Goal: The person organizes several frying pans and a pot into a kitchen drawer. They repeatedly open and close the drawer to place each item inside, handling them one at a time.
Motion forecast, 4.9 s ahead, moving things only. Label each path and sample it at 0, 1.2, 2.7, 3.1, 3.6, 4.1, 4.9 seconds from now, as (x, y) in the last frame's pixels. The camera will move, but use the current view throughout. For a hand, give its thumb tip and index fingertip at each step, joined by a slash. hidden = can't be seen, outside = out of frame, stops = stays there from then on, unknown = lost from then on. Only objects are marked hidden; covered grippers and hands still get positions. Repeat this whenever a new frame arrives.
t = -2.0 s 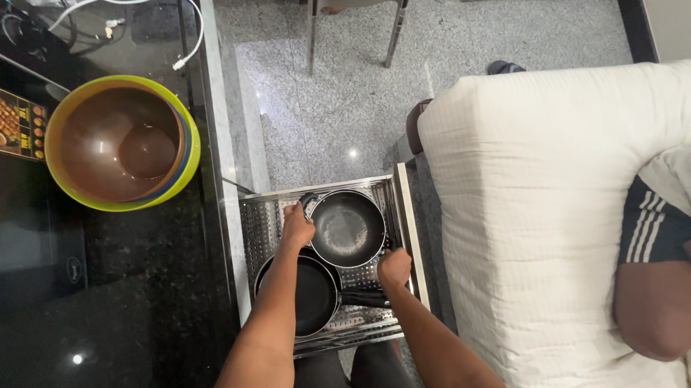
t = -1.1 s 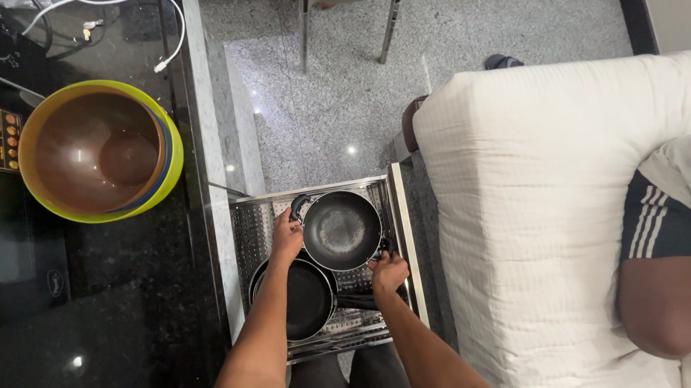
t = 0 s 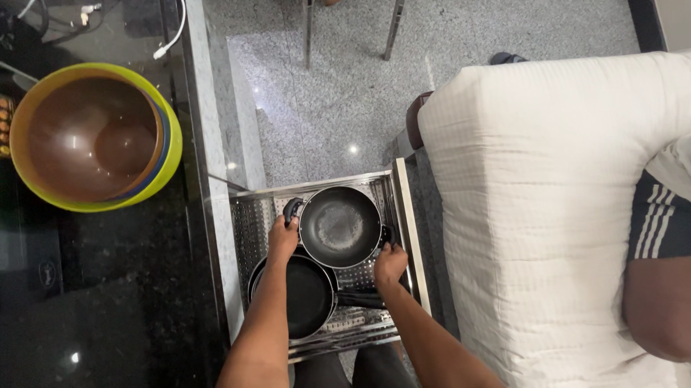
black two-handled pot: (340, 226) (326, 230) (322, 245) stops
left hand: (296, 218)/(289, 221) (288, 253)/(270, 243) outside outside outside outside outside
right hand: (387, 244)/(385, 251) (367, 249)/(366, 246) outside outside outside outside outside

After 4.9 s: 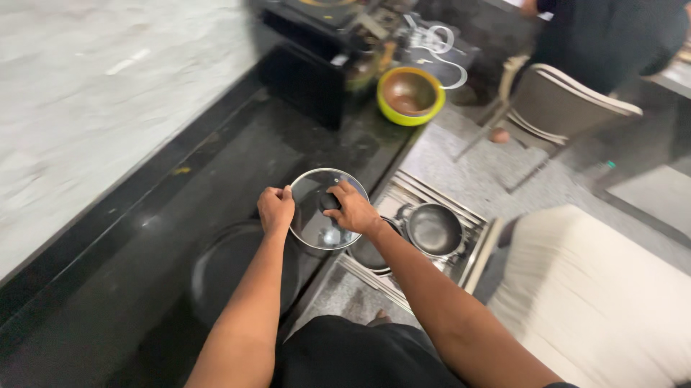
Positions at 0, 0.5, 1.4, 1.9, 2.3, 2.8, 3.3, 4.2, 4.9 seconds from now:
glass lid with black knob: (327, 208) (436, 211) (452, 209) (447, 203) (446, 203) (445, 208) (457, 208) stops
steel basket drawer with grey front: (419, 239) (419, 239) (419, 239) (419, 239) (419, 239) (419, 239) (419, 234) (415, 232) (395, 226)
left hand: (288, 188)/(285, 196) (389, 192)/(385, 192) (419, 241)/(411, 225) (414, 233)/(402, 219) (413, 234)/(398, 222) (414, 239)/(400, 226) (424, 252)/(418, 239) (448, 295)/(446, 294) (431, 295)/(411, 275)
right hand: (325, 215)/(328, 190) (421, 217)/(432, 200) (429, 229)/(441, 222) (426, 223)/(436, 218) (426, 224)/(436, 217) (444, 242)/(446, 230) (466, 258)/(472, 250) (465, 270)/(459, 265) (429, 251)/(421, 242)

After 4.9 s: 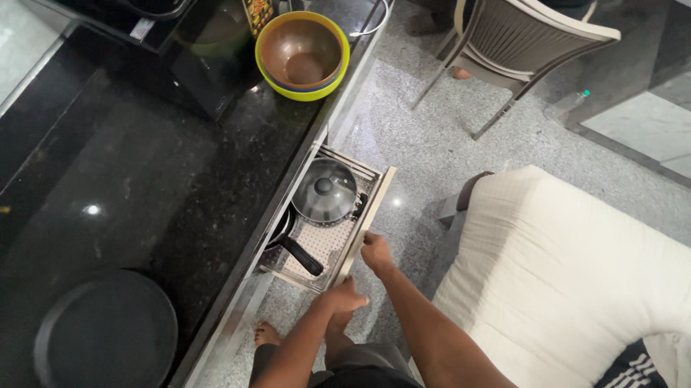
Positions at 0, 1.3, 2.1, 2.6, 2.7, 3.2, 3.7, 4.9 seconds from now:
steel basket drawer with grey front: (322, 223) (314, 203) (298, 195) (292, 195) (291, 195) (285, 195) (281, 194) (279, 194)
left hand: (366, 301)/(348, 275) (338, 270)/(313, 237) (307, 225)/(276, 214) (300, 220)/(277, 211) (297, 219)/(275, 211) (292, 226)/(268, 215) (285, 232)/(260, 215) (297, 235)/(272, 223)
right hand: (366, 247)/(359, 235) (344, 205)/(338, 185) (317, 183)/(298, 169) (319, 181)/(316, 175) (318, 180)/(315, 176) (311, 182)/(304, 174) (307, 177)/(293, 164) (313, 192)/(297, 175)

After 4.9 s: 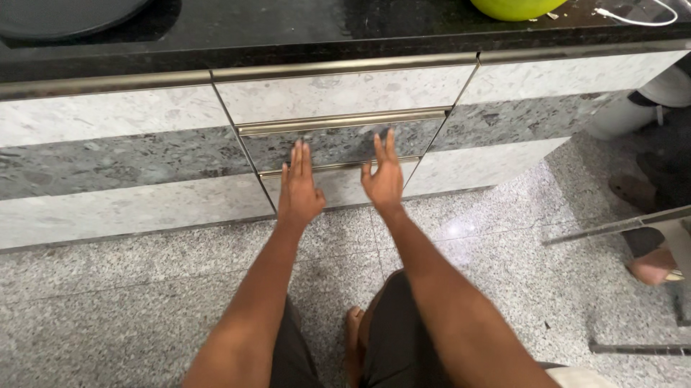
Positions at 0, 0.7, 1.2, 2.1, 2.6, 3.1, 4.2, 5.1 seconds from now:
steel plate-rack drawer with white front: (340, 188) (341, 185) (341, 187) (339, 189) (346, 209) (350, 219) (351, 225) (348, 231)
left hand: (312, 188)/(305, 143) (319, 210)/(303, 181) (317, 215)/(301, 178) (313, 196)/(309, 193) (308, 247)/(308, 215) (304, 290)/(309, 250) (298, 293)/(307, 285) (307, 303)/(309, 297)
right hand: (373, 168)/(379, 136) (353, 203)/(361, 173) (363, 201)/(363, 168) (361, 206)/(361, 191) (372, 217)/(373, 215) (381, 275)/(372, 246) (373, 280)/(370, 277) (361, 292)/(357, 288)

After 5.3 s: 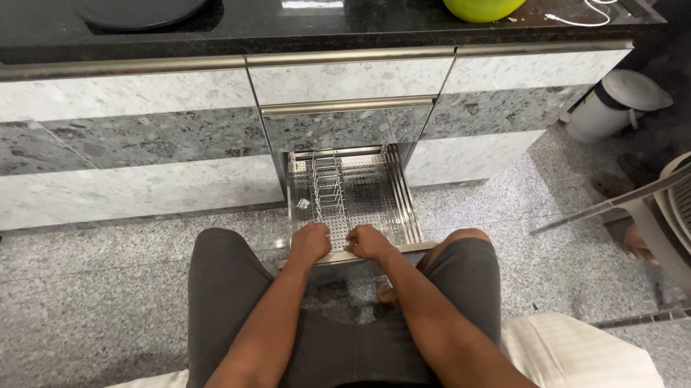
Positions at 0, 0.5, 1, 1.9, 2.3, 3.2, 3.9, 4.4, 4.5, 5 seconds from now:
steel plate-rack drawer with white front: (350, 210) (332, 208) stops
round black plate: (140, 10) (140, 10) (140, 10) (140, 10) outside outside outside outside outside (331, 135)
left hand: (325, 240)/(325, 237) (282, 143)/(287, 127) outside outside outside outside outside outside (134, 1)/(123, 0) (287, 164)/(283, 164)
right hand: (347, 248)/(348, 240) (317, 171)/(323, 134) outside outside outside outside outside outside (286, 5)/(290, 4) (385, 152)/(386, 144)

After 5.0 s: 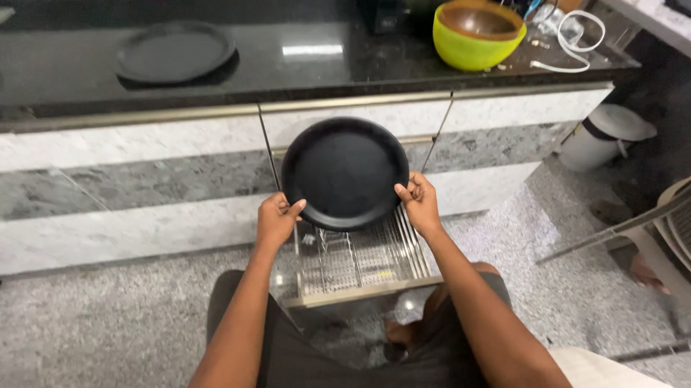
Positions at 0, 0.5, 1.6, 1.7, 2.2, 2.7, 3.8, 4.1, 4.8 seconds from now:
steel plate-rack drawer with white front: (356, 257) (356, 257) (356, 257) (356, 257) (356, 257) (356, 257) (366, 231) (364, 233) (363, 226)
round black plate: (344, 174) (358, 214) (360, 239) (359, 239) (359, 247) (358, 248) (354, 235) stops
left hand: (304, 203)/(299, 203) (320, 227)/(311, 228) (332, 245)/(328, 243) (332, 247)/(327, 246) (335, 253)/(329, 250) (335, 254)/(331, 254) (368, 275)/(356, 274) (371, 285)/(357, 282) (362, 284)/(354, 271)
right hand: (397, 187)/(397, 180) (398, 206)/(395, 201) (384, 231)/(384, 229) (383, 233)/(383, 231) (386, 242)/(383, 242) (382, 245)/(380, 245) (377, 278)/(389, 270) (375, 281)/(383, 277) (381, 281)/(386, 263)

